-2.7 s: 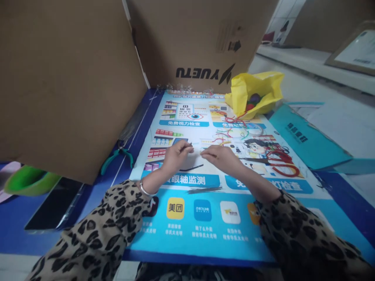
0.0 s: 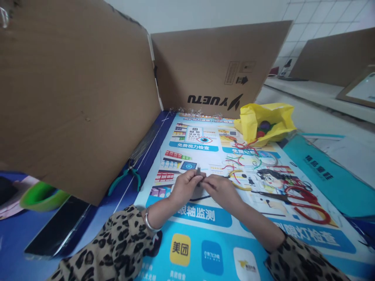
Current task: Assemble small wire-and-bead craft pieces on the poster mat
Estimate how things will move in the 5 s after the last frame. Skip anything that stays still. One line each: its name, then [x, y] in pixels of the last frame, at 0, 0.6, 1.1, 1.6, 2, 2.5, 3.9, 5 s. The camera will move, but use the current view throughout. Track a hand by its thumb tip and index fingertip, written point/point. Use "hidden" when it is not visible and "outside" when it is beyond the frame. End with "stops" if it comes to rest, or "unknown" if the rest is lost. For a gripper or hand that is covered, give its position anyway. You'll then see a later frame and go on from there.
bundle of short thin wires: [199, 171] [203, 174] [199, 171] [202, 171] [198, 168] [198, 168] [205, 171] [374, 176]
red-handled scissors: [291, 200] [291, 200] [291, 200] [291, 200] [291, 200] [297, 198] [316, 178] outside
left hand: [201, 176]/[206, 176] [204, 179]/[205, 185] [201, 176]/[206, 180] [202, 177]/[206, 183] [201, 175]/[202, 177] [201, 176]/[202, 176] [210, 176]/[212, 180] [362, 177]/[352, 182]
right hand: [204, 182]/[202, 185] [204, 178]/[204, 179] [235, 170]/[229, 169] [264, 179]/[259, 178] [291, 188]/[285, 189] [314, 210]/[295, 196] [299, 184]/[293, 173] outside

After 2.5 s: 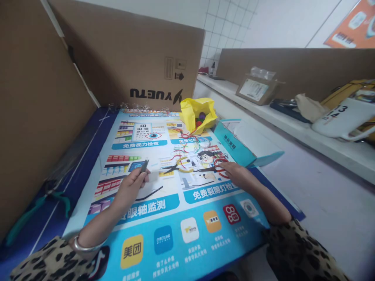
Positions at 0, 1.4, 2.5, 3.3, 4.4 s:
bundle of short thin wires: [144, 166] [151, 167] [245, 143] [218, 136] [150, 178]
red-handled scissors: [216, 168] [221, 152] [263, 150] [242, 159] [216, 180]
left hand: [147, 173]/[150, 173] [155, 171]/[158, 174] [241, 145]/[238, 149] [217, 141]/[211, 146] [146, 182]/[148, 188]
right hand: [228, 171]/[219, 166] [218, 157]/[215, 151] [250, 150]/[247, 154] [234, 162]/[232, 157] [161, 178]/[156, 170]

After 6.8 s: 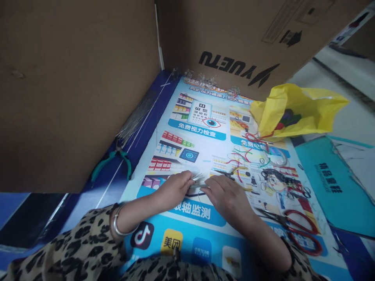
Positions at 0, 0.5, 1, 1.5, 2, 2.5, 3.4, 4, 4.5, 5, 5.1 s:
bundle of short thin wires: [196, 179] [194, 176] [191, 171] [198, 174] [197, 173] [197, 173] [200, 172] [201, 176] [199, 179] [201, 182] [201, 182]
bundle of short thin wires: hidden [200, 194] [196, 219] stops
left hand: [194, 181]/[189, 188] [193, 179]/[187, 187] [191, 172]/[191, 180] [190, 174]/[198, 174] [188, 158]/[192, 154] [183, 158]/[189, 155] [197, 175]/[199, 168] [193, 173]/[197, 175] [192, 175]/[195, 178] stops
right hand: [203, 189]/[207, 188] [206, 195]/[211, 203] [207, 227]/[213, 235] [218, 216]/[219, 221] [221, 173]/[216, 168] [220, 164]/[211, 161] [231, 172]/[229, 167] [232, 179]/[227, 172] [212, 195]/[209, 192] [211, 190]/[208, 184] [209, 188]/[207, 183]

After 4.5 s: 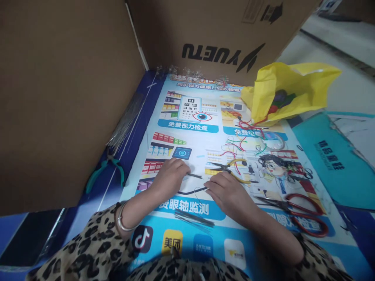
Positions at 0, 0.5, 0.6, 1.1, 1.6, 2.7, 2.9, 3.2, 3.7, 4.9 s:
bundle of short thin wires: [193, 176] [195, 178] [196, 178] [194, 178] [195, 179] [191, 181] [191, 181] [192, 181] [191, 183] [185, 185]
left hand: [185, 172]/[189, 175] [185, 175]/[189, 177] [185, 175]/[189, 177] [183, 178]/[188, 180] [185, 181]/[190, 179] [178, 184]/[185, 181] [178, 184]/[186, 179] [181, 185]/[188, 175] [176, 187]/[185, 182] [167, 181]/[175, 174]
right hand: [208, 190]/[205, 187] [206, 185]/[203, 180] [204, 183]/[202, 178] [204, 181]/[202, 183] [203, 181]/[200, 181] [206, 182]/[199, 182] stops

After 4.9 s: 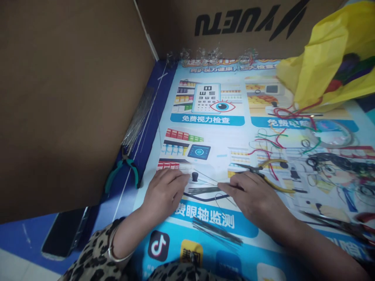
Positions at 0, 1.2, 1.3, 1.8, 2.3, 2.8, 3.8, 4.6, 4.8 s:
bundle of short thin wires: [204, 190] [206, 190] [206, 190] [206, 190] [208, 183] stops
left hand: [183, 185]/[191, 177] [179, 176]/[182, 176] [181, 175]/[183, 176] [191, 179]/[194, 172] [200, 186]/[202, 177] [193, 179]/[195, 172] [182, 167]/[194, 158] stops
right hand: [232, 189]/[220, 186] [233, 187]/[224, 181] [233, 187]/[224, 182] [231, 187]/[225, 180] [225, 187]/[220, 181] [235, 188]/[229, 185] [236, 165]/[220, 164] [238, 166]/[223, 170] [237, 165]/[223, 171]

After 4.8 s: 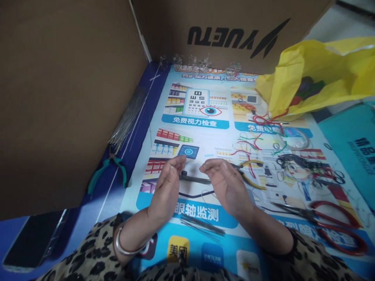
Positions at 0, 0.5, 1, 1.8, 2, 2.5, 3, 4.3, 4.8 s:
left hand: [173, 167]/[184, 159] [169, 168]/[181, 159] [170, 167]/[183, 160] [187, 177]/[192, 173] [191, 181]/[198, 175] [184, 177]/[190, 171] [188, 185]/[196, 178] [143, 139]/[144, 139] [139, 130]/[137, 129]
right hand: [222, 163]/[209, 168] [225, 162]/[213, 166] [225, 161]/[213, 166] [214, 190]/[216, 193] [216, 201]/[215, 200] [215, 203]/[216, 201] [217, 201]/[218, 203] [236, 190]/[226, 185] [237, 191]/[227, 187]

